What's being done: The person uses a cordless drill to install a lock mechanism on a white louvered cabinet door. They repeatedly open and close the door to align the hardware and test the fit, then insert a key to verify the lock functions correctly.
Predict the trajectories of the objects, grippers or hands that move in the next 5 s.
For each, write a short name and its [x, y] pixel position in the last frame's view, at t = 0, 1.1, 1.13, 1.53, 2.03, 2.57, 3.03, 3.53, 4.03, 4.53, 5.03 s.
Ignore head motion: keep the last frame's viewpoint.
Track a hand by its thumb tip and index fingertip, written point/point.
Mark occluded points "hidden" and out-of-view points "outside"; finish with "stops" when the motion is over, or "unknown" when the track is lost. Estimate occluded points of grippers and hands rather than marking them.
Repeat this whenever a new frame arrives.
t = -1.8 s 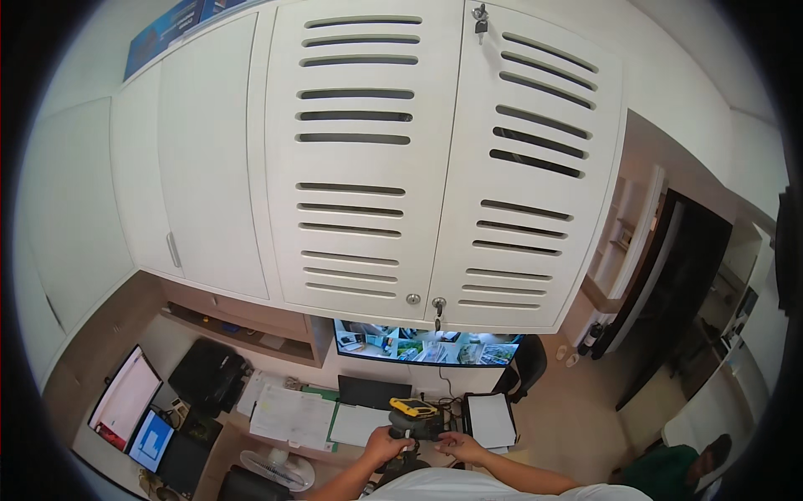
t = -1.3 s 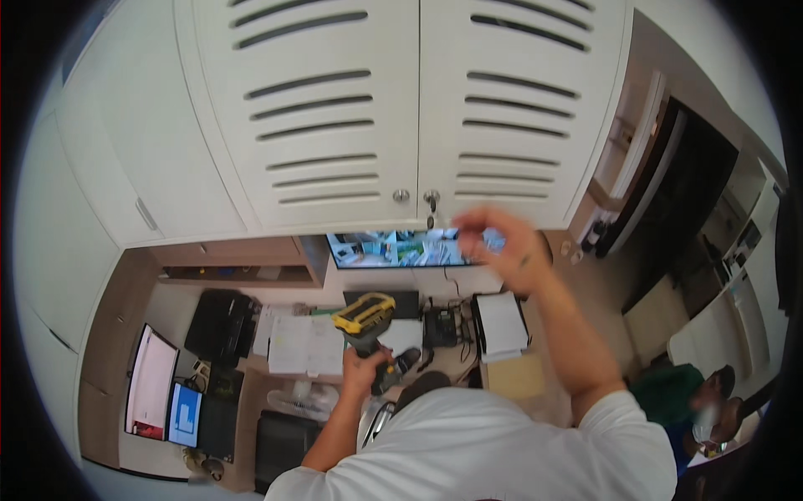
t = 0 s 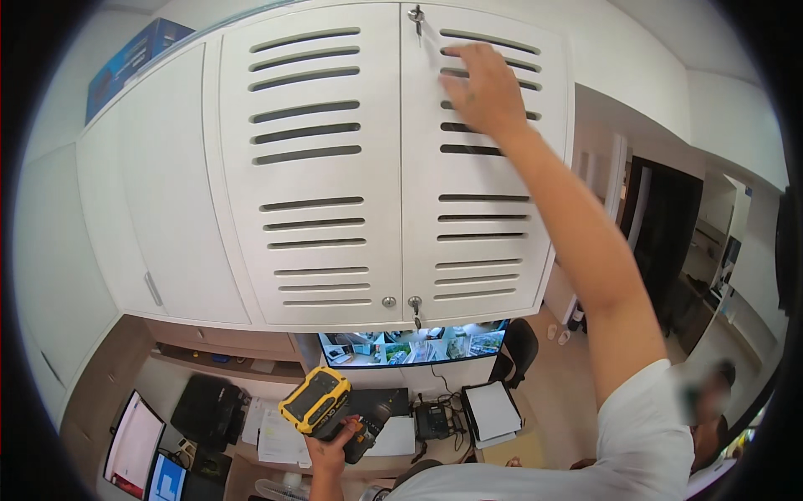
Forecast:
yellow and black cordless drill: [336, 416] [338, 425] [337, 424] [339, 426] [340, 432] [339, 424] [344, 393] [351, 400] [355, 407] [351, 413] [342, 417]
left hand: [353, 426]/[340, 417] [356, 436]/[345, 428] [356, 435]/[346, 429] [356, 437]/[349, 429] [360, 443]/[352, 437] [358, 438]/[349, 431] [367, 411]/[358, 404] [371, 418]/[364, 411] [375, 427]/[367, 419] [370, 433]/[362, 423] [363, 435]/[353, 424]
right hand: [449, 80]/[453, 55] [417, 13]/[437, 18] [417, 13]/[436, 17] [404, 15]/[417, 12] [400, 42]/[400, 32] [407, 306]/[424, 315] [416, 310]/[432, 325] [408, 308]/[421, 321] [399, 309]/[414, 325] [400, 296]/[397, 323] [401, 308]/[409, 319]

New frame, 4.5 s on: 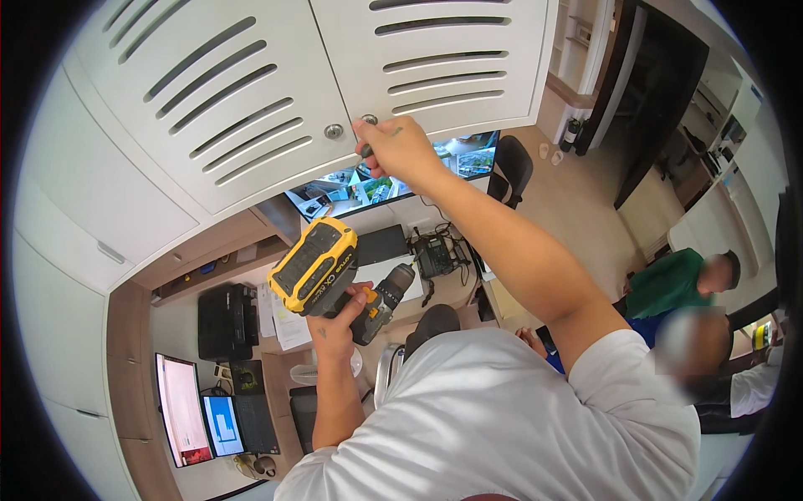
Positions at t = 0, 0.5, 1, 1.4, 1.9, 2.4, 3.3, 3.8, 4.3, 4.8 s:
yellow and black cordless drill: [336, 281] [329, 288] [325, 260] [318, 208] [323, 215] [317, 265] [310, 368] [403, 310] [421, 170] [441, 32]
white louvered cabinet door: [439, 44] [439, 44] [450, 40] [446, 38] [449, 39] [454, 35] [617, 83] [628, 82] [633, 81] [638, 68]
white louvered cabinet door: [220, 88] [220, 88] [220, 88] [215, 84] [213, 88] [176, 98] [149, 196] [173, 218] stops
small bunch of keys: [366, 145] [377, 146] [388, 154] [386, 156] [390, 158] [401, 164] hidden hidden hidden hidden
left hand: [363, 298]/[351, 289] [357, 303]/[342, 292] [358, 283]/[345, 270] [339, 225]/[336, 211] [345, 233]/[340, 217] [337, 288]/[327, 271] [329, 379]/[318, 362] [406, 285]/[407, 270] [433, 203]/[429, 179] [448, 67]/[432, 50]
right hand: [357, 121]/[363, 154] [363, 135]/[377, 146] [373, 137]/[383, 152] [370, 138]/[380, 152] [377, 144]/[384, 159] [380, 149]/[391, 166] [596, 233]/[570, 190] [623, 224]/[610, 202] [655, 246]/[656, 191] [588, 268]/[658, 199]

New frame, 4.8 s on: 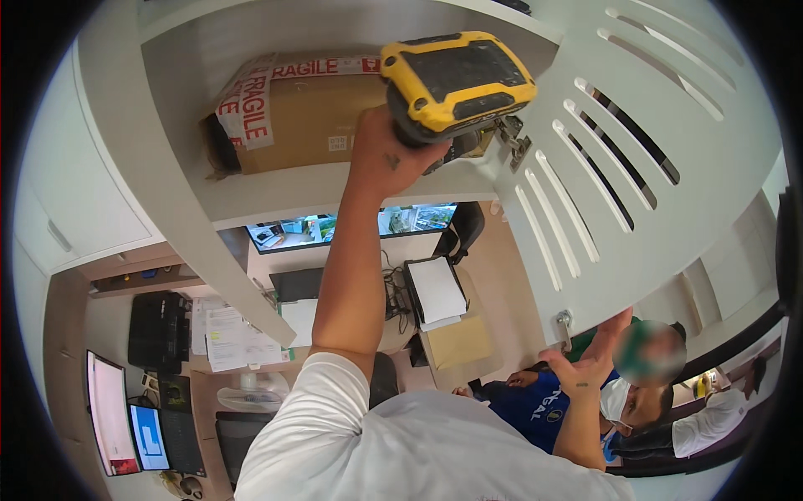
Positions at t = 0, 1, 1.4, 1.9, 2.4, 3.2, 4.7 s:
yellow and black cordless drill: [454, 98] [435, 95] [424, 105] hidden hidden [282, 150] [374, 150]
white louvered cabinet door: [634, 175] [582, 300] stops
left hand: [451, 138]/[438, 115] [434, 131]/[419, 100] [426, 135]/[418, 118] unknown
right hand: [543, 356]/[620, 297] [486, 399]/[545, 338] [430, 283]/[440, 248] [542, 377]/[544, 371] [504, 391]/[507, 381] [498, 385]/[498, 382] [484, 143]/[477, 140]

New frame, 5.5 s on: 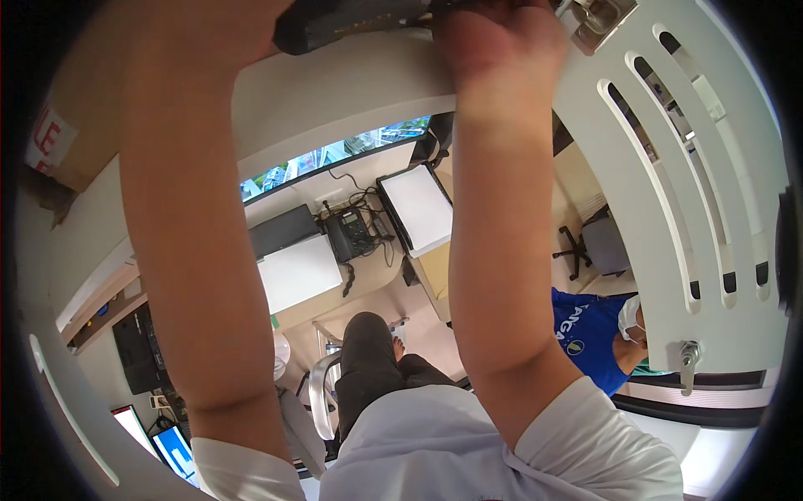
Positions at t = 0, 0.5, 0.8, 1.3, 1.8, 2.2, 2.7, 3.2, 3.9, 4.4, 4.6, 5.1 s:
yellow and black cordless drill: [351, 20] [357, 20] [325, 19] outside outside outside [388, 143] [401, 160] hidden hidden outside outside
right hand: outside outside [541, 64]/[525, 32] [431, 114]/[443, 75] [449, 109]/[458, 69] [394, 47]/[393, 9] [427, 51]/outside [465, 14]/outside [458, 54]/[455, 55] outside outside outside

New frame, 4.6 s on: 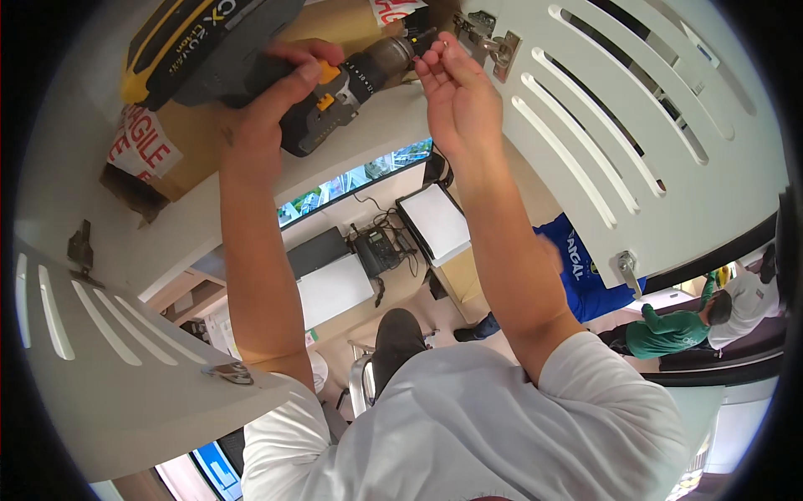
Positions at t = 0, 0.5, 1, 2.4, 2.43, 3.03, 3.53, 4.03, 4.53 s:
yellow and black cordless drill: [257, 69] [271, 74] [355, 107] [365, 109] [366, 112] hidden hidden hidden hidden
left hand: [310, 68]/[311, 61] [317, 74]/[320, 62] [366, 57]/[355, 51] [381, 56]/[375, 47] [388, 54]/[382, 45] [396, 41]/[395, 42] [397, 40]/[399, 36] [401, 36]/[400, 30] [409, 35]/[405, 28]
right hand: [455, 47]/[441, 38] [457, 36]/[441, 31] [453, 37]/[444, 38] [458, 35]/[449, 31] [463, 38]/[454, 32] [466, 24]/[443, 7] [468, 35]/[454, 15] [460, 52]/[444, 38] [427, 126]/[429, 94]

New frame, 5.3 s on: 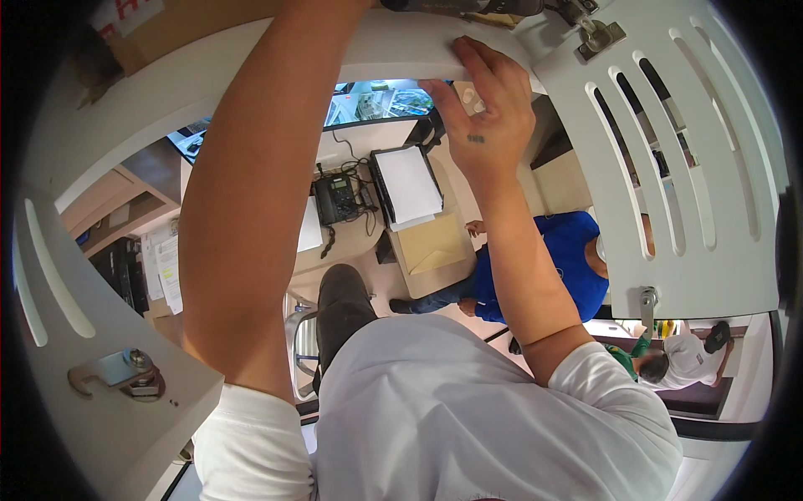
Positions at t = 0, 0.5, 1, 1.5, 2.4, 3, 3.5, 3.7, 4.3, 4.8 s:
yellow and black cordless drill: [464, 5] [466, 9] [496, 9] [493, 4] outside outside [346, 284] [307, 292] [291, 302] [290, 304]
white louvered cabinet door: [671, 163] [671, 163] [671, 163] [671, 163] [671, 163] [679, 131] hidden hidden hidden hidden
left hand: outside outside outside outside outside [486, 87]/[467, 10] [343, 329]/[339, 293] [315, 331]/[306, 312] [303, 337]/[293, 323] [301, 340]/[290, 324]

